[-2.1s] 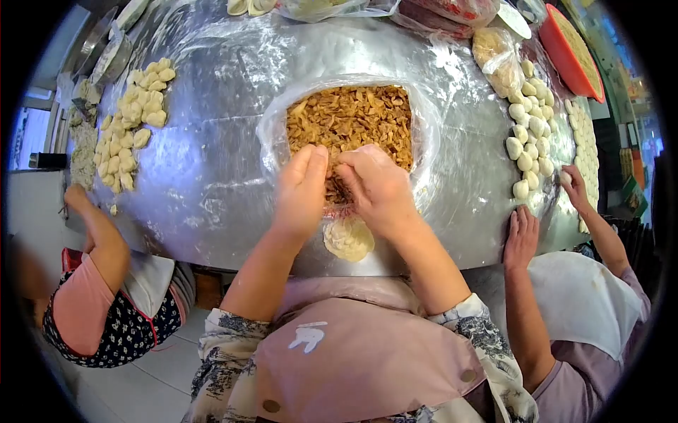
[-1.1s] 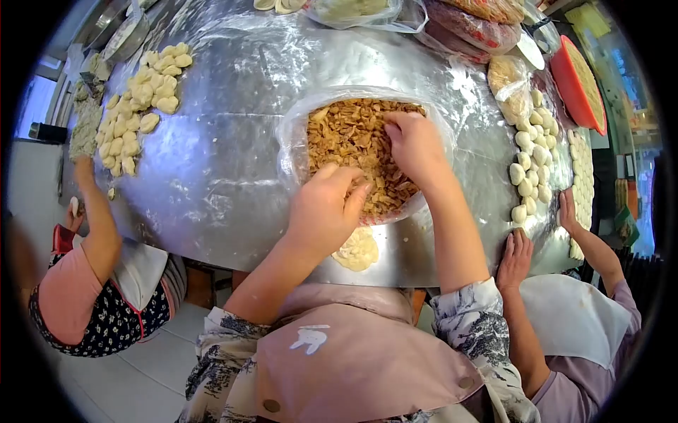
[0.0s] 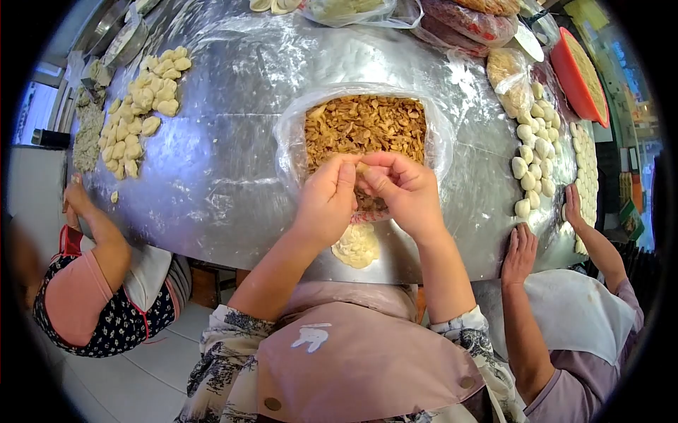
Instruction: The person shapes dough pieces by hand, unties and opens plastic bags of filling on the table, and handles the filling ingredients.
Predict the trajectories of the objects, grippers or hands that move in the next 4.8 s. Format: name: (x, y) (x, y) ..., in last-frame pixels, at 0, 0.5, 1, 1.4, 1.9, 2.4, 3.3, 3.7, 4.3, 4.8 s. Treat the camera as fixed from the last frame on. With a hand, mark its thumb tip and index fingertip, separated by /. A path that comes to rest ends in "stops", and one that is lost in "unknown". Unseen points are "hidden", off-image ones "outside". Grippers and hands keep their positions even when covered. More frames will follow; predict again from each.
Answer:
left hand: (353, 164)/(359, 168) (361, 176)/(359, 180) (352, 177)/(351, 165) (344, 167)/(343, 155) (356, 166)/(353, 165) (357, 173)/(350, 174) (358, 187)/(360, 185) (352, 181)/(351, 181) (370, 168)/(369, 163) (355, 163)/(356, 181)
right hand: (366, 170)/(364, 162) (370, 180)/(373, 177) (376, 147)/(365, 135) (372, 141)/(362, 131) (368, 173)/(367, 166) (366, 183)/(367, 179) (368, 196)/(371, 196) (394, 176)/(401, 177) (400, 161)/(401, 161) (378, 177)/(381, 176)

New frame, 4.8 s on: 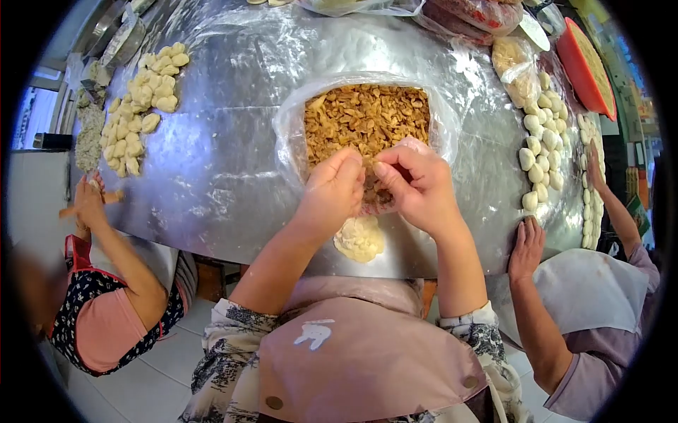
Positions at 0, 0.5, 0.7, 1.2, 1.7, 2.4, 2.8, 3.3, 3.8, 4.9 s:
left hand: (356, 155)/(357, 175) (378, 170)/(368, 176) (404, 212)/(397, 198) (388, 231)/(408, 214) (377, 187)/(374, 161) (371, 176)/(366, 165) (362, 190)/(360, 207) (351, 181)/(349, 183) (360, 178)/(358, 170) (353, 180)/(351, 174)
right hand: (379, 170)/(383, 169) (429, 159)/(433, 155) (449, 183)/(449, 175) (406, 164)/(411, 155) (414, 161)/(420, 145) (392, 172)/(394, 166) (376, 202)/(379, 195) (375, 177)/(387, 154) (376, 174)/(383, 166) (323, 119)/(336, 112)

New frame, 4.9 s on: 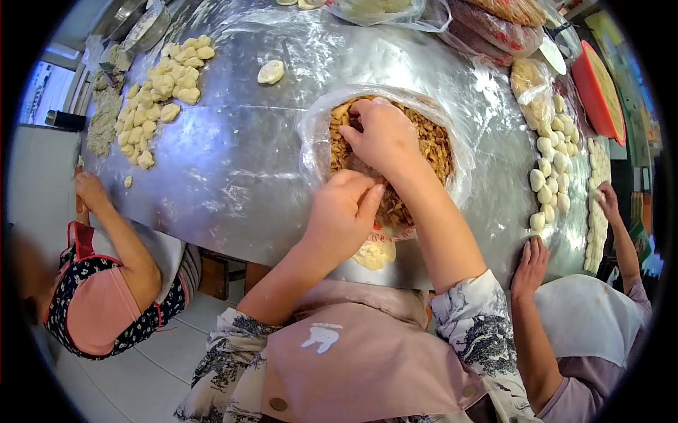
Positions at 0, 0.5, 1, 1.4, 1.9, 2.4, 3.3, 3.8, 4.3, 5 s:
left hand: (376, 189)/(374, 183) (387, 173)/(385, 152) (394, 179)/(397, 175) (393, 183)/(395, 188) (391, 189)/(394, 194) (346, 132)/(343, 120) (390, 193)/(391, 191) (390, 197)/(399, 188) (394, 199)/(391, 199) (373, 178)/(365, 164)
right hand: (349, 126)/(362, 120) (408, 155)/(408, 154) (407, 186)/(406, 186) (396, 196)/(400, 201) (401, 195)/(388, 218) (407, 198)/(408, 185) (398, 197)/(408, 201) (400, 197)/(407, 198) (401, 194)/(408, 196) (385, 137)/(394, 132)

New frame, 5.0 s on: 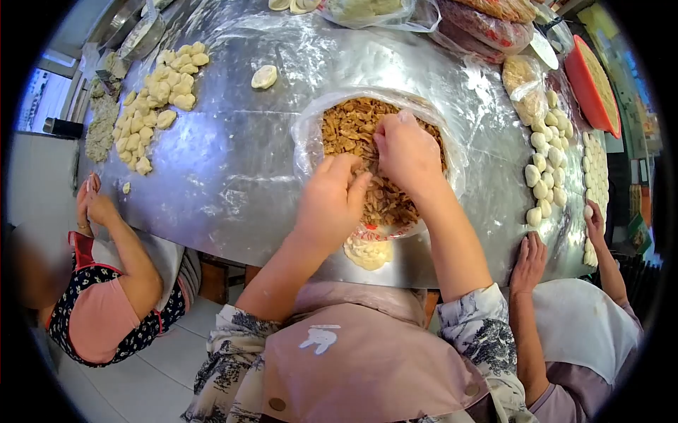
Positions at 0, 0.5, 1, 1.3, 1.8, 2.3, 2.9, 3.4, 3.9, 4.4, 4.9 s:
left hand: (366, 178)/(358, 165) (365, 179)/(356, 161) (357, 170)/(357, 148) (377, 176)/(378, 167) (380, 182)/(377, 205) (377, 193)/(361, 186) (365, 239)/(363, 236) (370, 243)/(367, 235) (337, 198)/(339, 175) (377, 180)/(377, 156) (382, 175)/(383, 181)
right hand: (378, 138)/(386, 133) (374, 142)/(384, 133) (385, 146)/(389, 139) (394, 173)/(396, 169) (391, 197)/(394, 196) (425, 211)/(442, 179) (363, 172)/(359, 161) (416, 175)/(422, 154) (390, 169)/(382, 163) (420, 159)/(414, 168) (399, 183)/(399, 183)

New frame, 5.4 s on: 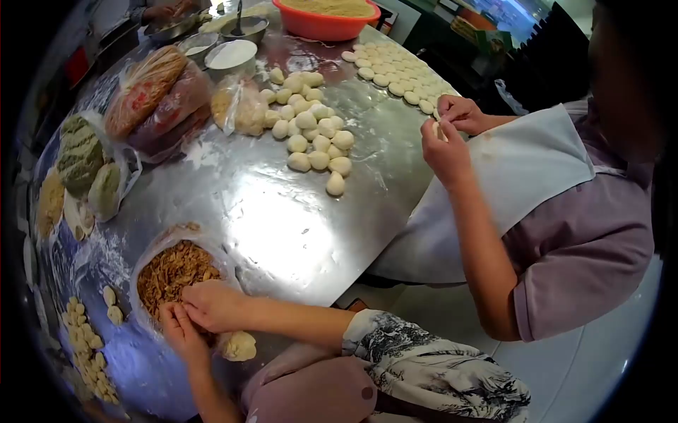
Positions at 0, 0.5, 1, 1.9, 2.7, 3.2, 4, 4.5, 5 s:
left hand: (176, 306)/(183, 309) (164, 304)/(170, 301) (169, 329)/(170, 327) (183, 324)/(183, 323) (182, 325)/(182, 313) (178, 324)/(174, 314) (178, 324)/(178, 323) (171, 323)/(162, 312) (170, 322)/(164, 313)
right hand: (186, 307)/(194, 304) (197, 298)/(187, 287) (178, 329)/(186, 322) (187, 326)/(200, 323) (183, 322)/(187, 318) (196, 321)/(202, 303) (185, 323)/(189, 321) (179, 296)/(178, 283) (161, 287)/(151, 279)

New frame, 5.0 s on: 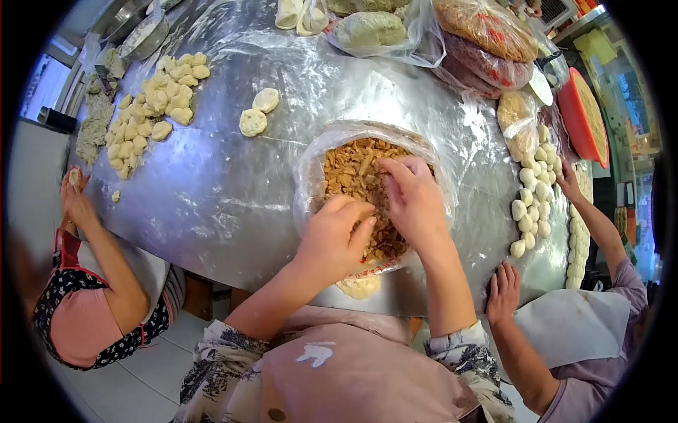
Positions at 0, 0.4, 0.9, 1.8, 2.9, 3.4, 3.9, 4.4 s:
left hand: (370, 221)/(371, 206) (367, 223)/(365, 198) (373, 234)/(376, 221) (373, 226)/(374, 215) (374, 225)/(379, 216) (368, 218)/(371, 210) (370, 217)/(367, 214) (367, 212)/(366, 206)
right hand: (390, 182)/(385, 162) (388, 202)/(384, 188) (382, 234)/(385, 227) (382, 228)/(386, 221) (386, 228)/(389, 222) (381, 223)/(383, 216) (381, 220)/(386, 216) (396, 158)/(397, 143)

